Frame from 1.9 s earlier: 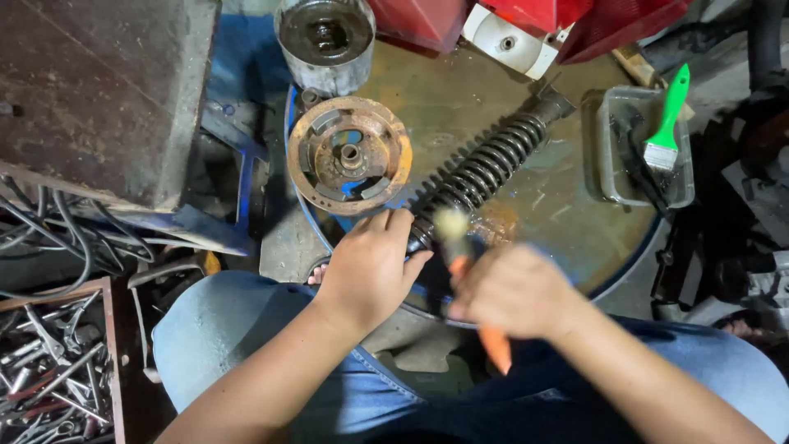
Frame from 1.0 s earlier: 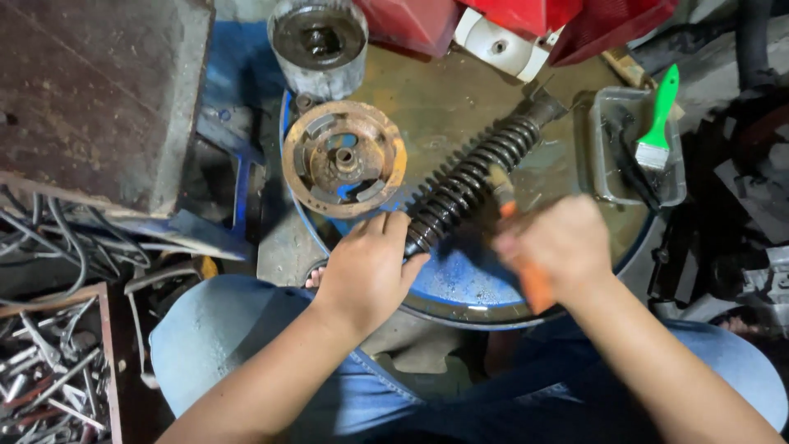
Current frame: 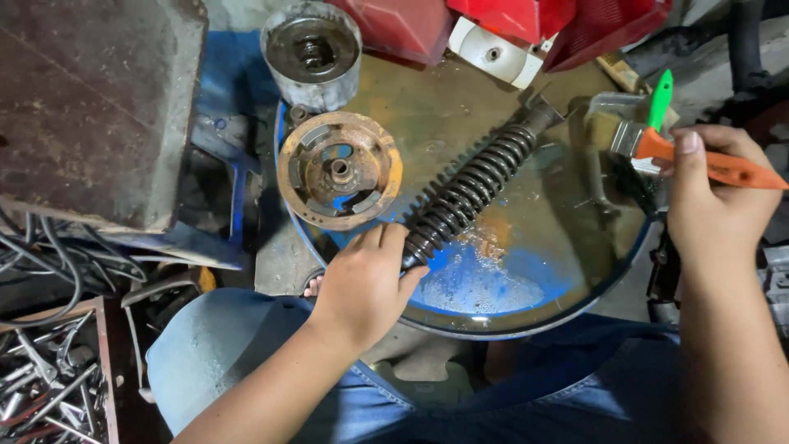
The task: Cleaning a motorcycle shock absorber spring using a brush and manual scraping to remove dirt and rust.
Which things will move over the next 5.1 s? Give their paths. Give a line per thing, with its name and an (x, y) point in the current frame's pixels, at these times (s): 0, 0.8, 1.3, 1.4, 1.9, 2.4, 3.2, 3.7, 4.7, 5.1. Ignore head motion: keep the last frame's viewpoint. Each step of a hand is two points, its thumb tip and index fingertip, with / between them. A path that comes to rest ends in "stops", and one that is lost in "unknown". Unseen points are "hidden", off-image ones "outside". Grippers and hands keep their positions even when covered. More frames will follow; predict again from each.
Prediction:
orange-handled paintbrush: (684, 155) (616, 185) stops
small black wire brush: (631, 181) (642, 168) (647, 162) (657, 165) (618, 195) (487, 241) (463, 229) (489, 197) (498, 187) (471, 207)
right hand: (689, 131)/(680, 137) (640, 193)/(633, 187) (645, 180)/(650, 166) (662, 177)/(663, 168) (591, 189)/(579, 171) (489, 253)/(477, 243) (458, 251)/(460, 238) (485, 210)/(496, 210) (491, 196)/(509, 215) (464, 228)/(470, 247)

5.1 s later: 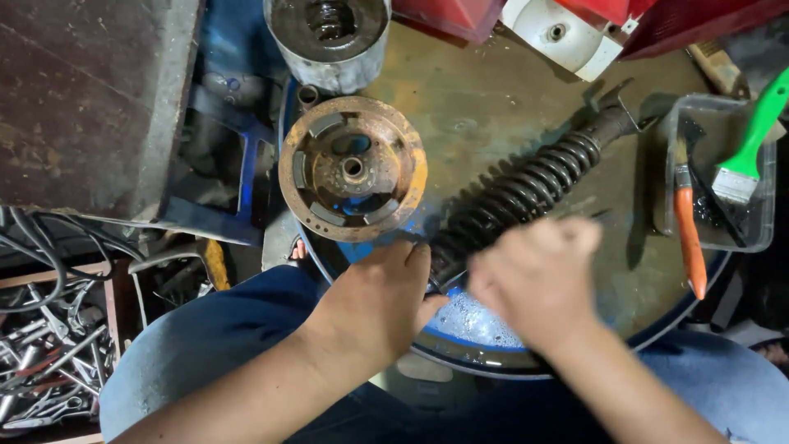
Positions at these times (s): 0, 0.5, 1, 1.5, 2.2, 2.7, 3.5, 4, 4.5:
small black wire brush: (508, 252) (534, 241) (543, 228) (515, 252) (521, 249) (545, 243) (499, 262) (545, 231) (520, 247)
left hand: (449, 306)/(412, 284) (449, 305)/(411, 281) (448, 301)/(411, 274) (448, 306)/(412, 279) (447, 304)/(410, 279) (445, 303)/(411, 274) (445, 301)/(415, 269) (445, 303)/(417, 256) (447, 302)/(412, 270)
right hand: (493, 256)/(497, 280) (508, 234)/(523, 264) (510, 222)/(534, 248) (491, 255)/(512, 284) (497, 243)/(517, 270) (517, 227)/(541, 252) (460, 252)/(494, 284) (512, 210)/(536, 243) (486, 235)/(512, 261)

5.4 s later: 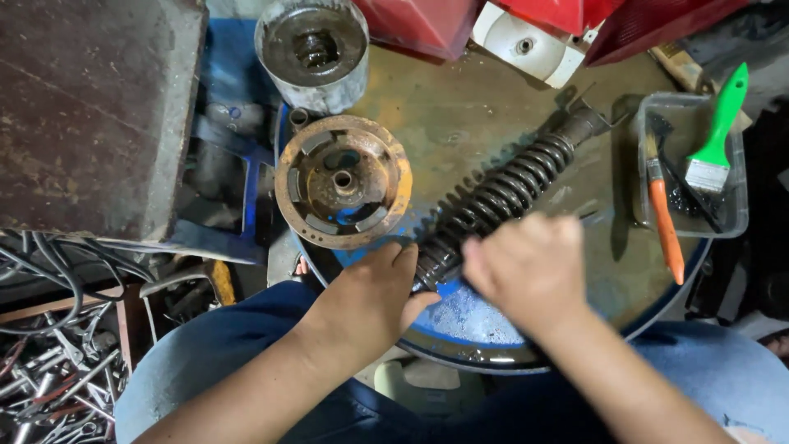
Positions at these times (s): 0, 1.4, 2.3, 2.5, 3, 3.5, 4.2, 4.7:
small black wire brush: (498, 249) (495, 252) (490, 252) (520, 232) (475, 263) (511, 234) (518, 235) (542, 223)
right hand: (470, 239)/(499, 269) (464, 246)/(490, 268) (462, 243)/(487, 264) (493, 215)/(514, 241) (449, 262)/(470, 280) (484, 226)/(507, 247) (482, 222)/(505, 243) (508, 206)/(529, 226)

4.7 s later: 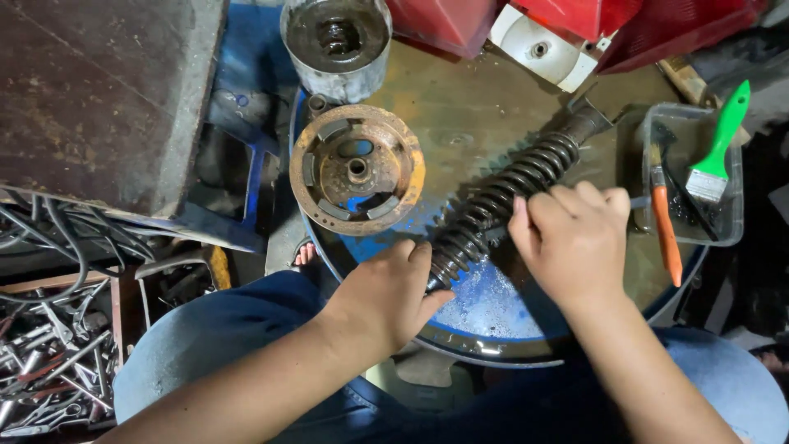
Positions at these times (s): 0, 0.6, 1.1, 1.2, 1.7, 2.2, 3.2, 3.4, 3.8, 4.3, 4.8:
small black wire brush: (549, 222) (513, 261) (523, 279) (524, 289) (531, 299) (501, 299) (508, 282) (508, 290) (513, 286) (508, 295) (505, 299)
left hand: (443, 297)/(419, 249) (462, 305)/(427, 283) (459, 303)/(427, 279) (458, 304)/(427, 281) (456, 301)/(421, 286) (451, 298)/(434, 255) (440, 303)/(432, 234) (438, 301)/(435, 234) (409, 271)/(438, 224) (445, 259)/(438, 212) (435, 254)/(440, 223)
right hand: (517, 204)/(536, 225) (478, 245)/(507, 275) (500, 273)/(514, 274) (508, 296)/(507, 277) (519, 309)/(515, 294) (479, 304)/(490, 316) (500, 299)/(484, 250) (500, 303)/(477, 272) (506, 298)/(484, 263) (499, 309)/(474, 273) (494, 312)/(472, 268)

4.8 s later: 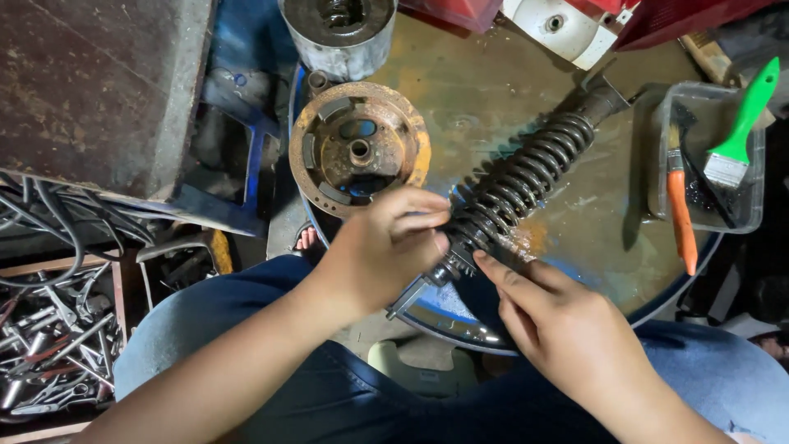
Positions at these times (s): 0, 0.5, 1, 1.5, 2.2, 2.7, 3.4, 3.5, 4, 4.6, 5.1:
small black wire brush: (514, 286) (520, 293) (497, 272) (524, 293) (525, 292) (496, 274) (507, 280) (525, 293) (500, 278) (509, 279) (505, 282)
left hand: (444, 240)/(448, 207) (448, 286)/(447, 223) (448, 280)/(443, 231) (451, 280)/(445, 236) (454, 282)/(447, 233) (448, 284)/(438, 253) (455, 284)/(444, 243) (457, 284)/(450, 243) (451, 280)/(450, 244) (454, 286)/(454, 245) (456, 291)/(459, 252)
right hand: (502, 299)/(480, 253) (509, 313)/(483, 261) (488, 282)/(461, 246) (518, 322)/(484, 267) (526, 320)/(486, 264) (492, 294)/(461, 246) (507, 306)/(469, 253) (529, 314)/(487, 268) (503, 293)/(465, 250) (508, 298)/(472, 251) (498, 301)/(466, 252)

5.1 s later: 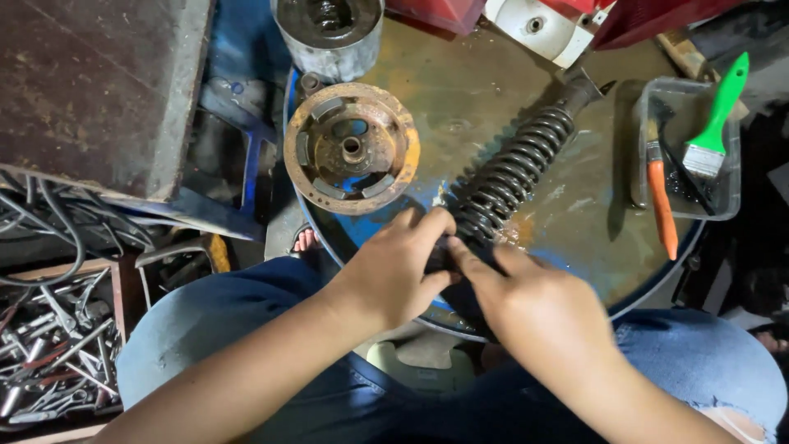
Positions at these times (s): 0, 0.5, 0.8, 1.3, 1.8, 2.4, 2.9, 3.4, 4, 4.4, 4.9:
small black wire brush: (494, 269) (509, 271) (517, 272) (485, 254) (490, 270) (515, 246) (501, 242) (515, 243) (498, 245) (520, 254) (528, 240)
left hand: (448, 278)/(450, 241) (453, 278)/(453, 238) (454, 276)/(448, 236) (443, 268)/(443, 234) (441, 266)/(440, 234) (438, 262)/(438, 222) (438, 260)/(430, 227) (440, 260)/(426, 228) (448, 269)/(430, 238) (451, 268)/(433, 231) (448, 268)/(432, 232)
right hand: (489, 288)/(457, 241) (508, 301)/(475, 253) (511, 292)/(484, 260) (463, 264)/(448, 231) (481, 291)/(452, 250) (498, 264)/(478, 229) (483, 259)/(466, 223) (502, 268)/(482, 234) (492, 264)/(466, 228) (515, 277)/(484, 240) (519, 261)/(495, 222)

